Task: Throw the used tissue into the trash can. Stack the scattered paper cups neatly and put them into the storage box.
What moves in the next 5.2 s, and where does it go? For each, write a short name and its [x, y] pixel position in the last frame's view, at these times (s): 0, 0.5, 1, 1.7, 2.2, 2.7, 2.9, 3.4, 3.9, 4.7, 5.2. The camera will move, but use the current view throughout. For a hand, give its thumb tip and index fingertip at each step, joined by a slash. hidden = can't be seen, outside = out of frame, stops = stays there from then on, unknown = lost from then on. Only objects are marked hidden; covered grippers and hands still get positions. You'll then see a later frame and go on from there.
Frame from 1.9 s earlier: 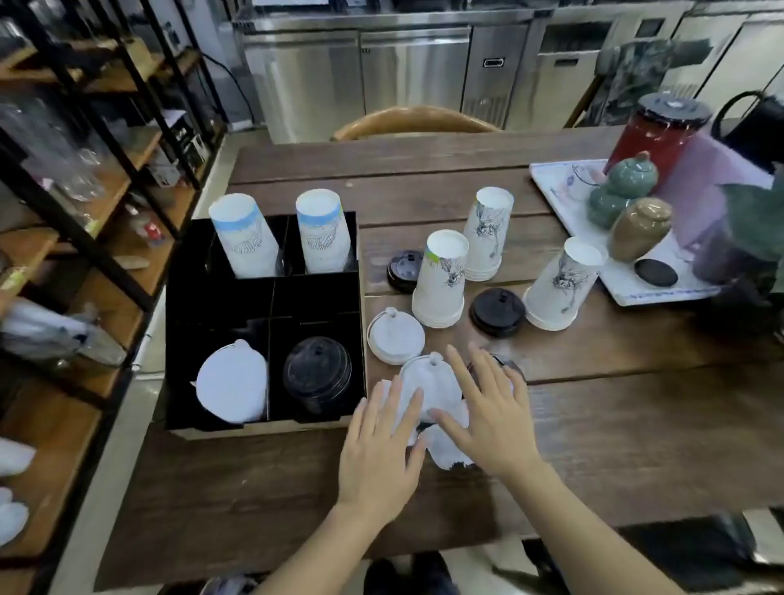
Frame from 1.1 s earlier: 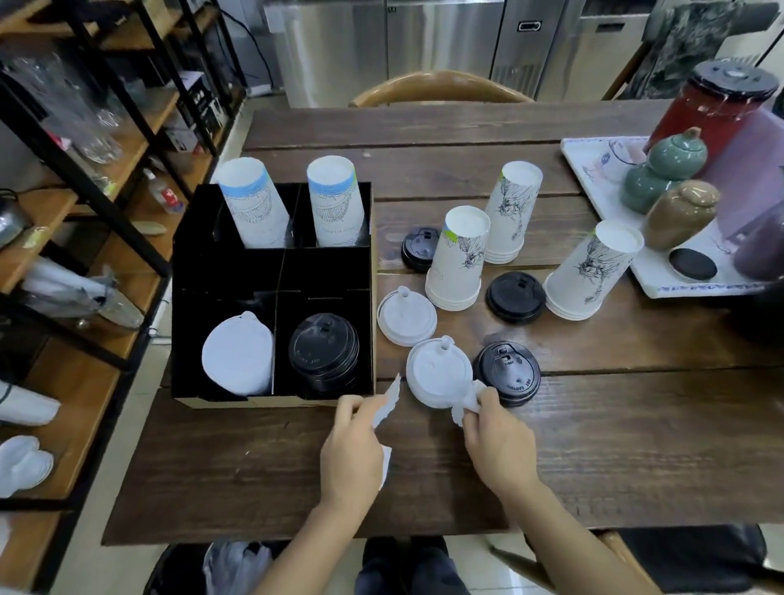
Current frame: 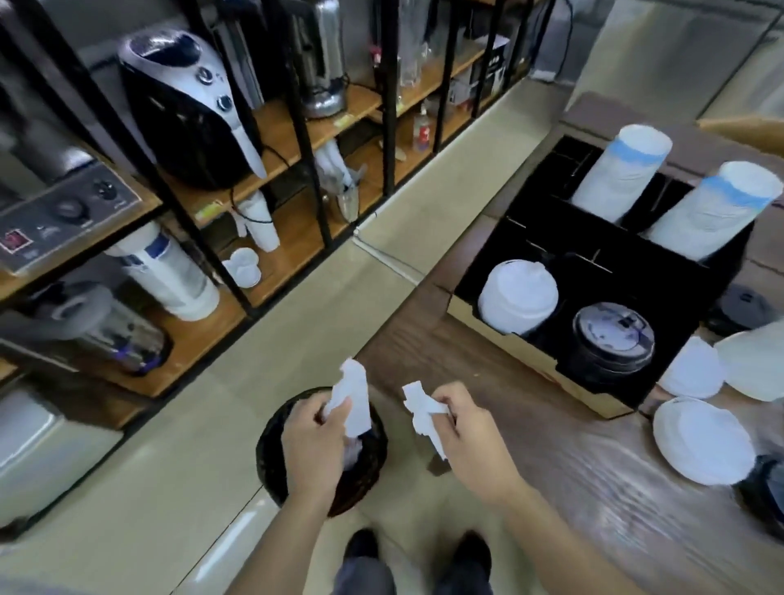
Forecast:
larger white tissue piece: [352, 397] [269, 440] [298, 456] [237, 458] hidden hidden hidden hidden hidden hidden hidden
smaller crumpled white tissue: [425, 412] [317, 429] [325, 448] [255, 453] hidden hidden hidden hidden hidden hidden hidden
white paper cup stack with black drawing: [757, 359] [757, 359] [757, 359] [757, 359] [757, 359] [757, 359] [757, 359] [775, 339] [763, 342] outside outside
left hand: [346, 399]/[333, 425] [263, 453]/[261, 463] [307, 464]/[286, 448] [245, 345]/[221, 310] [517, 267]/[491, 209] outside outside outside outside outside outside
right hand: [435, 410]/[430, 408] [327, 435]/[324, 431] [317, 455]/[330, 425] [256, 344]/[290, 278] [546, 278]/[606, 204] outside outside outside outside outside outside

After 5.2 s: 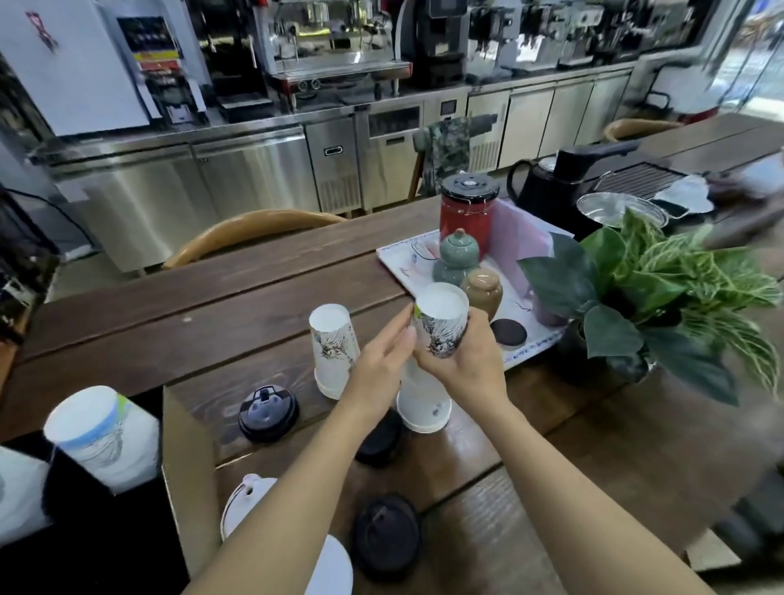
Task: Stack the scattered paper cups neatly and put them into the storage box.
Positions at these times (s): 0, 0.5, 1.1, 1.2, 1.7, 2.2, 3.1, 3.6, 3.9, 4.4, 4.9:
white paper cup stack with black drawing: [439, 326] [427, 360] [432, 355] [431, 343] [368, 263] [328, 284] [337, 327] [310, 278] [231, 243] [3, 292] [44, 365]
white paper cup stack with black drawing: [424, 400] [424, 400] [420, 405] [418, 397] [354, 333] [327, 338] [341, 374] [308, 347] [238, 335] [62, 407] [99, 452]
white paper cup stack with black drawing: [336, 352] [336, 352] [336, 352] [336, 352] [336, 352] [336, 352] [331, 378] [292, 357] [211, 354] outside [44, 500]
left hand: [414, 329]/[415, 302] [401, 342]/[394, 329] [403, 357]/[414, 343] [397, 352]/[409, 337] [312, 293]/[330, 272] [291, 301]/[304, 291] [301, 332]/[319, 340] [256, 299]/[273, 296] [150, 282]/[183, 270] outside outside/[43, 390]
right hand: [410, 348]/[451, 316] [403, 394]/[446, 326] [411, 401]/[427, 353] [406, 391]/[430, 343] [334, 327]/[363, 266] [309, 335]/[332, 291] [347, 321]/[321, 334] [317, 285]/[285, 293] [244, 252]/[205, 261] [53, 297]/outside [106, 361]/[73, 394]

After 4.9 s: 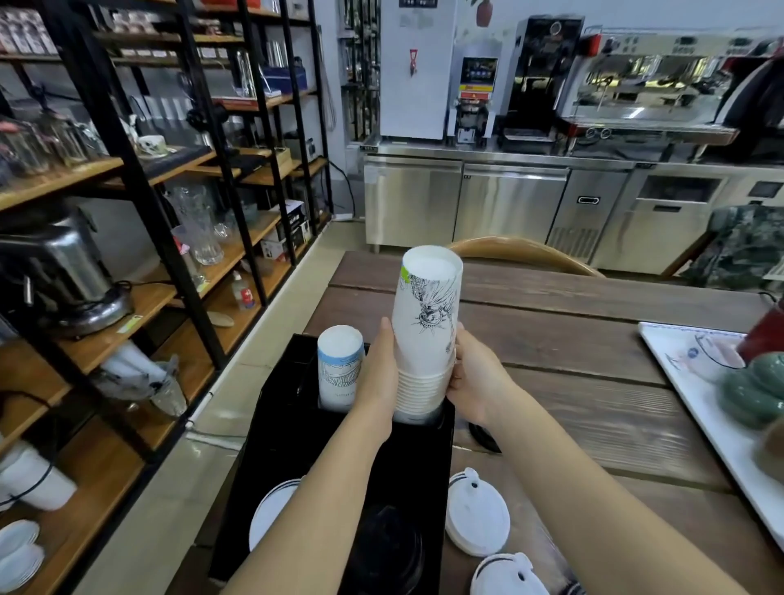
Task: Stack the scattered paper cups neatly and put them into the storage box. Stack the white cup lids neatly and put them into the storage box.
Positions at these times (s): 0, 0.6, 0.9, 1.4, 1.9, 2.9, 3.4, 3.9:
white paper cup stack with black drawing: [426, 309] [428, 339] stops
white cup lid stack: [510, 579] [510, 579] [510, 579] [510, 579] outside [475, 503] [473, 507] [483, 513]
left hand: [389, 317]/[418, 325] [398, 318]/[419, 332] [448, 383]/[427, 348] outside/[495, 522] outside/[470, 563] [493, 523]/[453, 485] [497, 531]/[451, 488] [500, 508]/[464, 501]
right hand: [455, 325]/[437, 339] [449, 336]/[430, 346] [490, 370]/[484, 374] [515, 546]/[538, 507] outside/[507, 564] [490, 473]/[490, 480] [485, 478]/[485, 481] [490, 492]/[492, 485]

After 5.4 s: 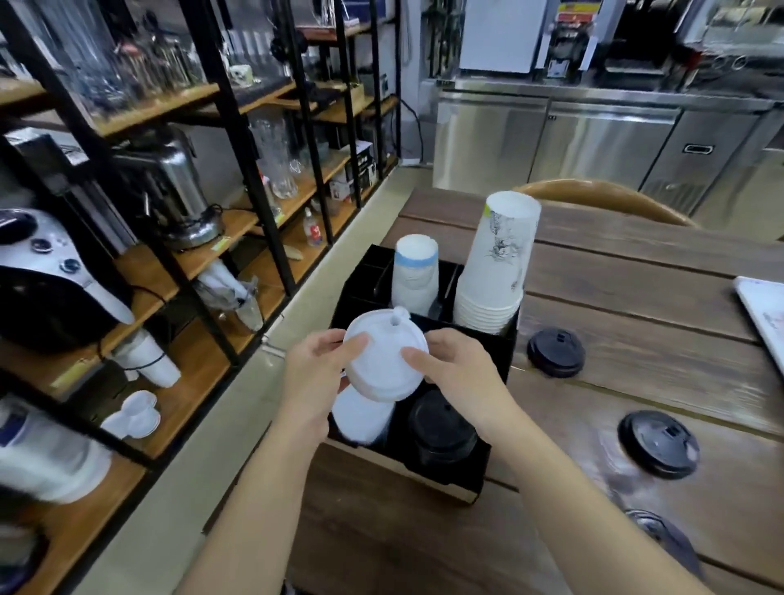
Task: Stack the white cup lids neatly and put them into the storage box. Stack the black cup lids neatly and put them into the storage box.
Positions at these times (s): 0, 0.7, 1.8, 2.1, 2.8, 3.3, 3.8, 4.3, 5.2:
white cup lid stack: [385, 353] [363, 375] [349, 384] stops
black cup lid stack: [662, 542] [662, 542] [662, 542] [662, 542] [658, 536] [690, 501] [690, 428] [675, 426] [641, 397]
black cup lid stack: [659, 443] [659, 443] [659, 443] [659, 443] [659, 443] [659, 443] [659, 443] [657, 449] [630, 418]
left hand: [362, 333]/[357, 330] [341, 366]/[336, 360] [413, 339]/[412, 318] [593, 453]/[594, 412] [627, 542]/[624, 500] [643, 499]/[635, 482] [657, 415]/[645, 395] [645, 413]/[642, 403] [634, 400]/[615, 380]
right hand: [400, 345]/[408, 347] [378, 356]/[385, 378] [454, 341]/[457, 328] [603, 408]/[623, 391] [635, 536]/[676, 514] [692, 499]/[709, 494] [698, 441]/[712, 447] [691, 436]/[700, 446] [642, 416]/[653, 407]

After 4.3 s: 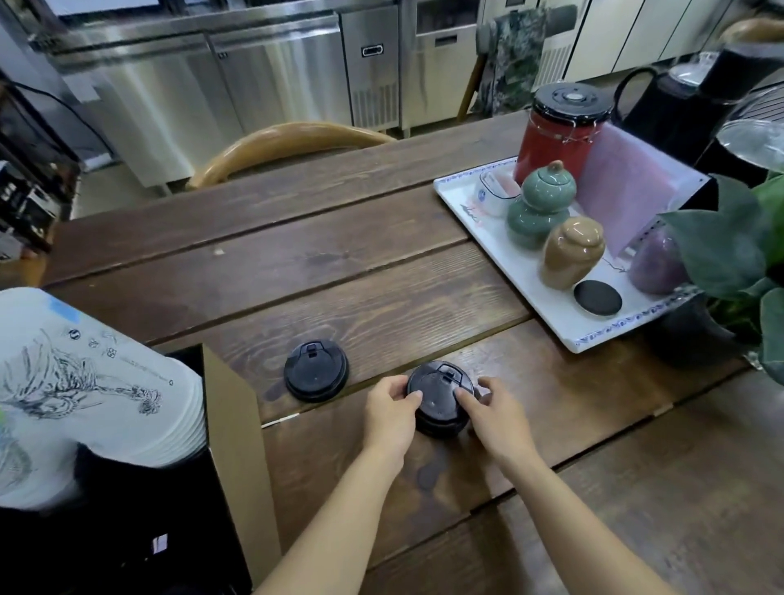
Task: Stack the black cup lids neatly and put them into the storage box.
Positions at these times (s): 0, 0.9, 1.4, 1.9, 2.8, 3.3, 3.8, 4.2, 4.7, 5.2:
black cup lid stack: [440, 393] [400, 390] [312, 349] [311, 359] [327, 372] [304, 415] [152, 593] outside outside outside
black cup lid stack: [440, 418] [405, 410] [319, 368] [319, 377] [332, 390] [315, 439] outside outside hidden hidden
black cup lid stack: [316, 369] [316, 369] [316, 369] [316, 369] [335, 401] [322, 453] outside outside hidden hidden
left hand: [415, 390]/[411, 375] [398, 392]/[376, 375] [294, 355]/[280, 352] [292, 364]/[285, 365] [324, 368]/[312, 372] [289, 422]/[288, 413] outside/[93, 573] outside outside outside
right hand: [457, 386]/[469, 380] [413, 398]/[420, 375] [326, 348]/[335, 327] [319, 351]/[332, 337] [330, 369]/[345, 350] [320, 396]/[322, 378] [175, 566]/[199, 515] outside outside outside

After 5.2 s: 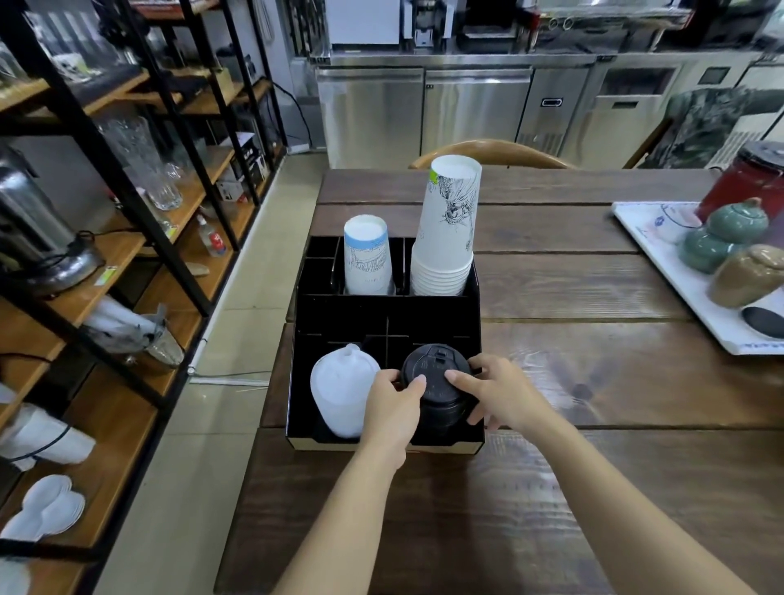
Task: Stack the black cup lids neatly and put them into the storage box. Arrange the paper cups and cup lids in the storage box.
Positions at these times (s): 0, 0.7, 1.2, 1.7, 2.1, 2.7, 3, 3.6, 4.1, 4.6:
left hand: [421, 373]/[405, 366] [416, 345]/[401, 332] [434, 235]/[409, 210] [482, 220]/[427, 188] [466, 221]/[425, 201] [337, 196]/[335, 202] [344, 208]/[366, 222] [344, 227]/[371, 239] [349, 229]/[371, 226] [347, 214]/[337, 205]
right hand: [446, 371]/[453, 373] [466, 335]/[473, 335] [478, 270]/[487, 246] [441, 255]/[460, 195] [455, 256]/[480, 216] [364, 297]/[375, 241] [351, 297]/[371, 243] [352, 289]/[376, 244] [373, 280]/[374, 244] [399, 271]/[390, 254]

